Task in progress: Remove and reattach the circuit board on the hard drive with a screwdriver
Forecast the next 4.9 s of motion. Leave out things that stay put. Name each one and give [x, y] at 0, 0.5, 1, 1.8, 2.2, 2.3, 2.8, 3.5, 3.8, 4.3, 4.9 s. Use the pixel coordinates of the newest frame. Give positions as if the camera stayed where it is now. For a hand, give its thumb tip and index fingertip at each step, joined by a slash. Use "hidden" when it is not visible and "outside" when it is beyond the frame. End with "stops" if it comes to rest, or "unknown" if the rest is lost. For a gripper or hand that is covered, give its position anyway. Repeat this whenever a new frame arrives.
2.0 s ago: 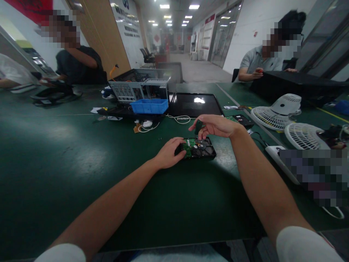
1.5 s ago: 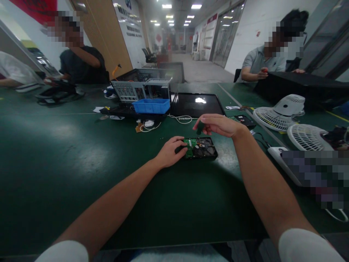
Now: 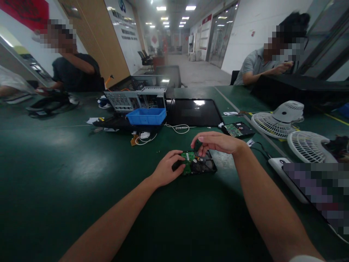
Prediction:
left hand: [183, 165]/[186, 160] [184, 165]/[186, 159] [184, 167]/[186, 161] [183, 167]/[185, 162] [183, 167]/[185, 162] [183, 167]/[185, 162] [183, 167]/[185, 162] [183, 166]/[185, 162] [183, 166]/[185, 160] [182, 165]/[183, 158] [153, 147]/[154, 149]
right hand: [198, 138]/[193, 144] [199, 139]/[192, 143] [192, 145]/[191, 149] [195, 142]/[193, 147] [197, 138]/[192, 143] [197, 138]/[193, 143] [199, 140]/[197, 142] [199, 139]/[191, 141] [201, 142]/[197, 143] stops

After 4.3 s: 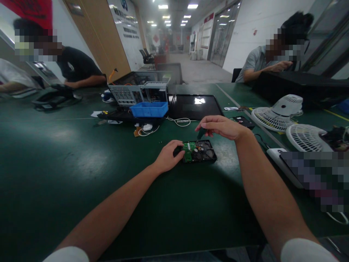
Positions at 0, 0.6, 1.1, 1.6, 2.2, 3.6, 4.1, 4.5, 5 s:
left hand: [184, 152]/[185, 146] [156, 137]/[157, 139] [163, 141]/[162, 141] [161, 141]/[162, 142] [157, 137]/[158, 137] stops

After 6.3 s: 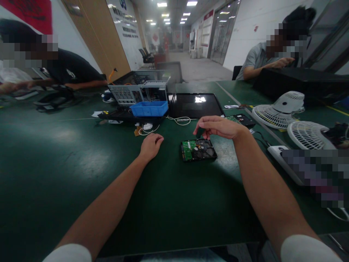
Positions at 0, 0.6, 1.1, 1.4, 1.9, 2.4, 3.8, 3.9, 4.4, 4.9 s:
left hand: [162, 138]/[163, 139] [159, 136]/[158, 136] [181, 145]/[182, 143] [194, 164]/[194, 148] [190, 163]/[190, 148] [190, 160]/[188, 145] stops
right hand: [200, 125]/[199, 129] [201, 122]/[195, 129] [200, 123]/[197, 127] [201, 121]/[196, 126] [196, 119]/[199, 119] [197, 118]/[200, 118] [200, 119]/[201, 117] [200, 120]/[201, 117] [200, 122]/[200, 117] [197, 122]/[201, 117]

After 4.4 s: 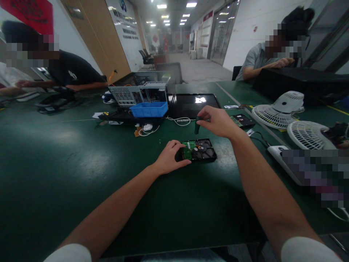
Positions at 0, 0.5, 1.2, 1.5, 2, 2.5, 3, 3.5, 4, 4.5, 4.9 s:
right hand: [199, 122]/[199, 117] [196, 123]/[200, 117] [198, 120]/[201, 118] [198, 120]/[200, 118] [198, 121]/[199, 118] [199, 121]/[200, 119] [200, 121]/[202, 117] [199, 121]/[198, 118] [192, 120]/[196, 118] [195, 122]/[195, 118] [197, 120]/[197, 118]

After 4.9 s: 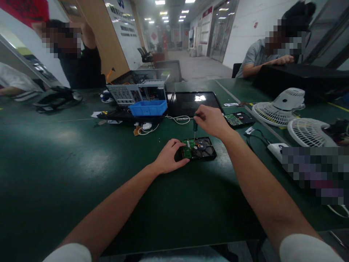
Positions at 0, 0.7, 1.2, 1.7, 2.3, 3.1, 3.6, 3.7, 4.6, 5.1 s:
right hand: [196, 118]/[196, 116] [195, 120]/[195, 115] [194, 122]/[193, 116] [189, 123]/[192, 116] [190, 125]/[189, 116] [193, 121]/[194, 115] [195, 119]/[196, 114] [194, 119]/[196, 114] [194, 118]/[196, 114] [197, 118]/[197, 116]

